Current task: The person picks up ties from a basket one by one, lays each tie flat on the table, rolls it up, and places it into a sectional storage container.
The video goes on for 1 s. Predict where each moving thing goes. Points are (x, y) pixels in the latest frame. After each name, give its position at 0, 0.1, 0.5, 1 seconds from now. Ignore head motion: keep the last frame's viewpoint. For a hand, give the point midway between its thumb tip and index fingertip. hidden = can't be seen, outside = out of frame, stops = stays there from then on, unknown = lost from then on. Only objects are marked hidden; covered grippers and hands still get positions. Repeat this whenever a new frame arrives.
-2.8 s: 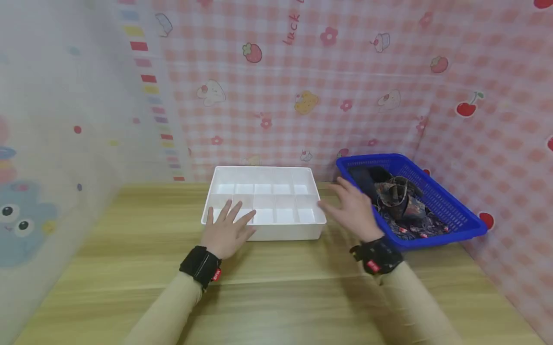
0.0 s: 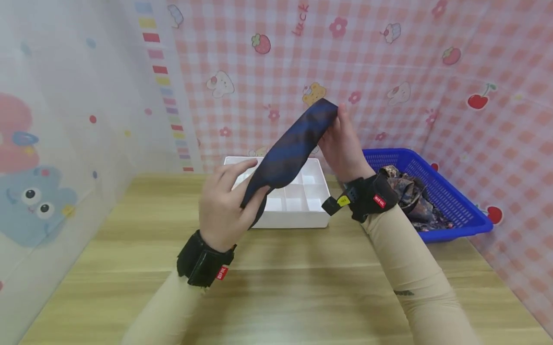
dark navy necktie: (292, 149) (292, 149) (299, 177) (323, 243)
left hand: (265, 180) (262, 180) (253, 221) (259, 225)
right hand: (325, 103) (326, 104) (355, 104) (304, 169)

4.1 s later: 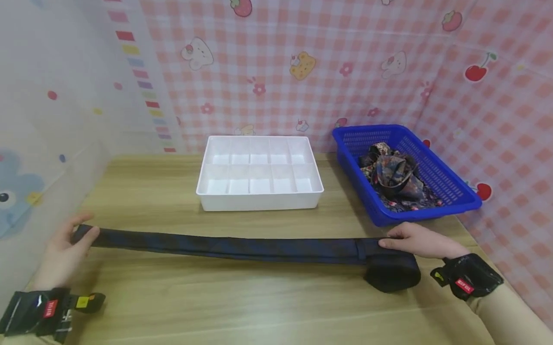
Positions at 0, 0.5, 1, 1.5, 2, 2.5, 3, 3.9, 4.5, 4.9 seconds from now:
dark navy necktie: (255, 249) (262, 251) (264, 252) (277, 255) (278, 257) (277, 257) (282, 244) (283, 247) (306, 248) (308, 247)
left hand: (103, 218) (115, 231) (125, 248) (145, 245) (135, 275) (139, 257) (148, 230) (141, 253) (165, 227) (176, 240)
right hand: (383, 243) (398, 237) (371, 243) (384, 241) (387, 237) (391, 238) (396, 234) (348, 238) (184, 227) (185, 235)

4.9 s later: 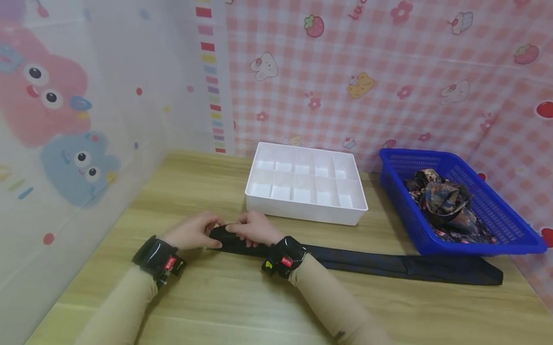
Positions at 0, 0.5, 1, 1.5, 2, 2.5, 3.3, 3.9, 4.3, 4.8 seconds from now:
dark navy necktie: (350, 261) (354, 261) (355, 262) (361, 262) (362, 262) (364, 262) (371, 264) stops
left hand: (225, 234) (219, 238) (223, 233) (239, 238) (236, 243) (236, 243) (260, 239) (256, 245) stops
right hand: (234, 230) (236, 238) (230, 236) (246, 237) (252, 238) (252, 241) (264, 239) stops

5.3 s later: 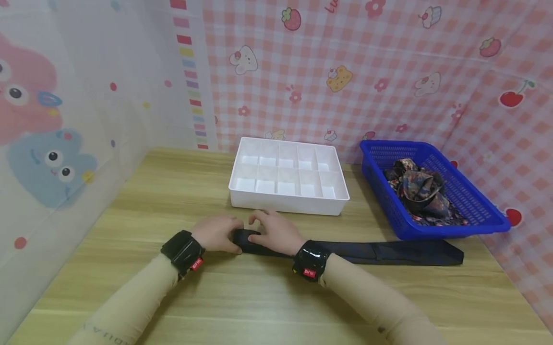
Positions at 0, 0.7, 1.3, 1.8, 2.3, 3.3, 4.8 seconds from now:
dark navy necktie: (354, 252) (350, 254) (361, 254) (361, 254) (360, 253) (369, 253) (359, 252)
left hand: (241, 242) (236, 230) (255, 234) (258, 242) (257, 244) (275, 235) (279, 249)
right hand: (249, 231) (244, 235) (270, 236) (272, 239) (272, 241) (281, 234) (290, 241)

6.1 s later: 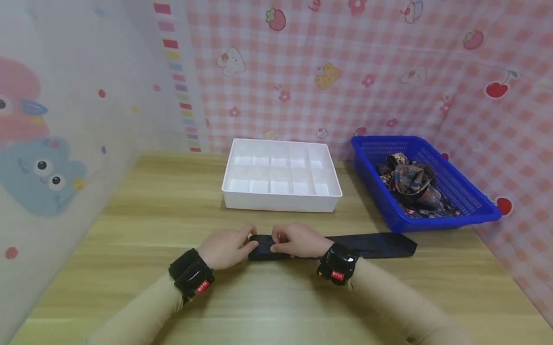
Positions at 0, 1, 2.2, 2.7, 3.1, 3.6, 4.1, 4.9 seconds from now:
dark navy necktie: (347, 243) (283, 241) (276, 242) (263, 237) (275, 236) (291, 238) (294, 237) (291, 243)
left hand: (257, 236) (270, 237) (258, 234) (246, 228) (263, 223) (283, 230) (287, 237) (288, 231)
right hand: (273, 243) (286, 235) (284, 238) (269, 233) (280, 230) (300, 232) (298, 234) (313, 250)

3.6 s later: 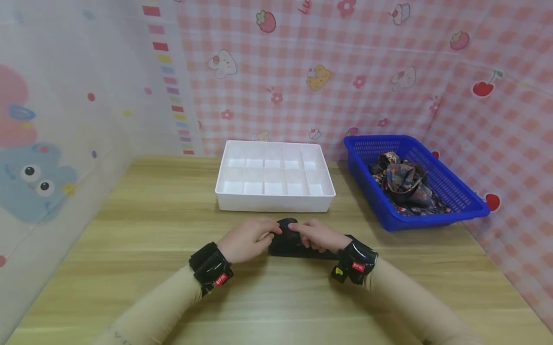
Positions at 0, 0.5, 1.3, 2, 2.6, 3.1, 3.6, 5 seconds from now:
dark navy necktie: (285, 239) (288, 238) (285, 243) (293, 245) (295, 251) (290, 245) (283, 243) (302, 240)
left hand: (276, 230) (281, 237) (281, 232) (292, 240) (302, 241) (296, 236) (272, 231) (299, 231)
right hand: (294, 232) (292, 234) (307, 250) (306, 242) (296, 244) (297, 248) (291, 240) (301, 229)

